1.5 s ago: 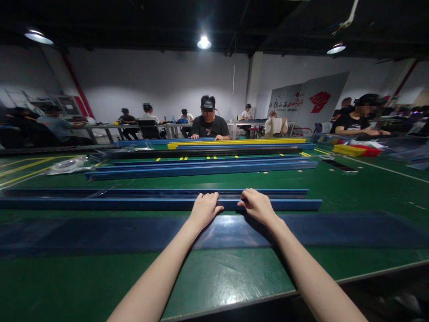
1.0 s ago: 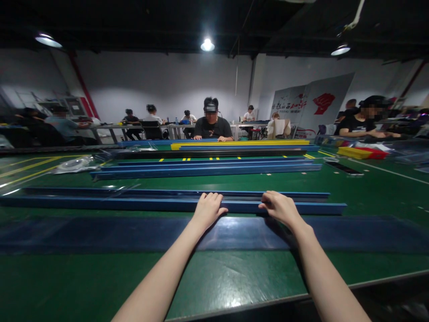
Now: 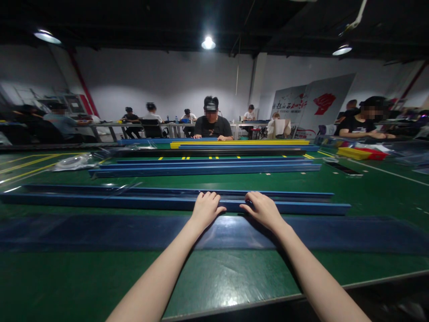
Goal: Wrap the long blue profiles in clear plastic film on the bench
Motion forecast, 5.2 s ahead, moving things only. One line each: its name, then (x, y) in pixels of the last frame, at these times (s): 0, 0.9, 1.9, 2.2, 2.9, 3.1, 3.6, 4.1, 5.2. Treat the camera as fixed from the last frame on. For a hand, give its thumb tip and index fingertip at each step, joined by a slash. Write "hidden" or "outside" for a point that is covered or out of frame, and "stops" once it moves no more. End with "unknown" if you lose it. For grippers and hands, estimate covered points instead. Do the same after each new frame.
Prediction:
long blue channel profile: (175, 199) (174, 199) (186, 199) stops
right hand: (243, 205)/(246, 203) (243, 204)/(247, 204) (254, 202)/(258, 205) (253, 203)/(258, 205) (253, 203)/(258, 205) (253, 203)/(258, 205) (253, 203)/(258, 205) (254, 203)/(258, 205) (249, 207)/(253, 203)

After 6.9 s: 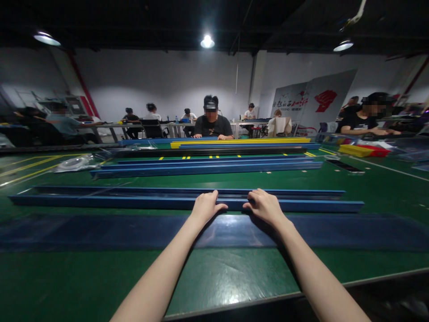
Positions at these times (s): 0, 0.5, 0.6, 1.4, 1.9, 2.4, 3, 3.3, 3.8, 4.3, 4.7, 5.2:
long blue channel profile: (188, 199) (195, 200) (201, 200) (209, 200) (215, 200) (227, 201) (226, 200) (227, 200) (231, 200) stops
left hand: (226, 207)/(217, 201) (226, 207)/(217, 201) (226, 208)/(218, 201) (225, 209)/(218, 203) (226, 210)/(221, 201) (225, 210)/(222, 201) (225, 210)/(222, 203) (225, 209)/(221, 203) (225, 209)/(225, 197) (225, 209)/(221, 204) stops
right hand: (245, 204)/(250, 203) (252, 204)/(257, 205) (257, 204)/(263, 205) (241, 206)/(246, 205) (247, 204)/(253, 208) (260, 204)/(265, 207) (251, 205)/(254, 203) (249, 204)/(252, 205) (253, 203)/(257, 206) (254, 203)/(257, 204) (255, 203)/(257, 204) (253, 203)/(254, 202)

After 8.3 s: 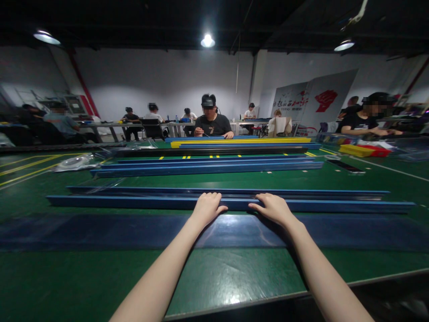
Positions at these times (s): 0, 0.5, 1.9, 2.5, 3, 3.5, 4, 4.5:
right hand: (250, 204)/(254, 202) (249, 204)/(254, 202) (250, 204)/(254, 201) (250, 204)/(254, 202) (250, 204)/(254, 202) (250, 204)/(254, 202) (248, 204)/(253, 200) (242, 203)/(244, 204)

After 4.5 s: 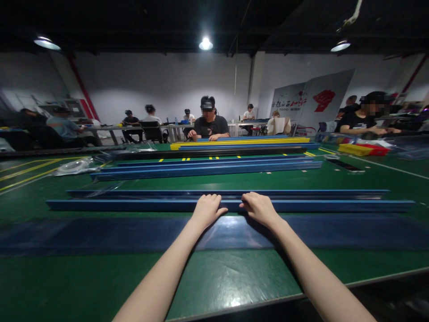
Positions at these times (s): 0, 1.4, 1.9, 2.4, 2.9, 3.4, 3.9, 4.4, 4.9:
long blue channel profile: (231, 201) (260, 201) (260, 202) (280, 201) stops
right hand: (242, 204)/(244, 205) (242, 208)/(248, 205) (244, 205)/(246, 207) (260, 204)/(263, 207) stops

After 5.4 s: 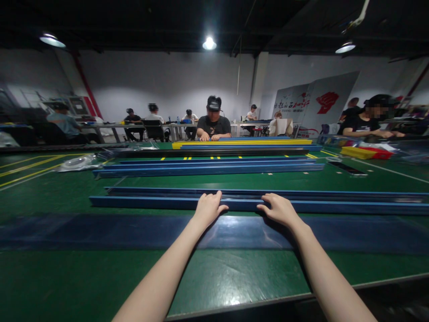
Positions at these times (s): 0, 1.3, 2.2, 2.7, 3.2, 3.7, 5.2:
long blue channel profile: (283, 202) (283, 202) (284, 201) (283, 202) (302, 203) (301, 202) (319, 202)
right hand: (258, 204)/(262, 206) (249, 204)/(254, 202) (247, 205)/(247, 202) (251, 202)/(249, 203) (269, 203)/(265, 204) (251, 206)/(256, 205) (250, 205)/(254, 205)

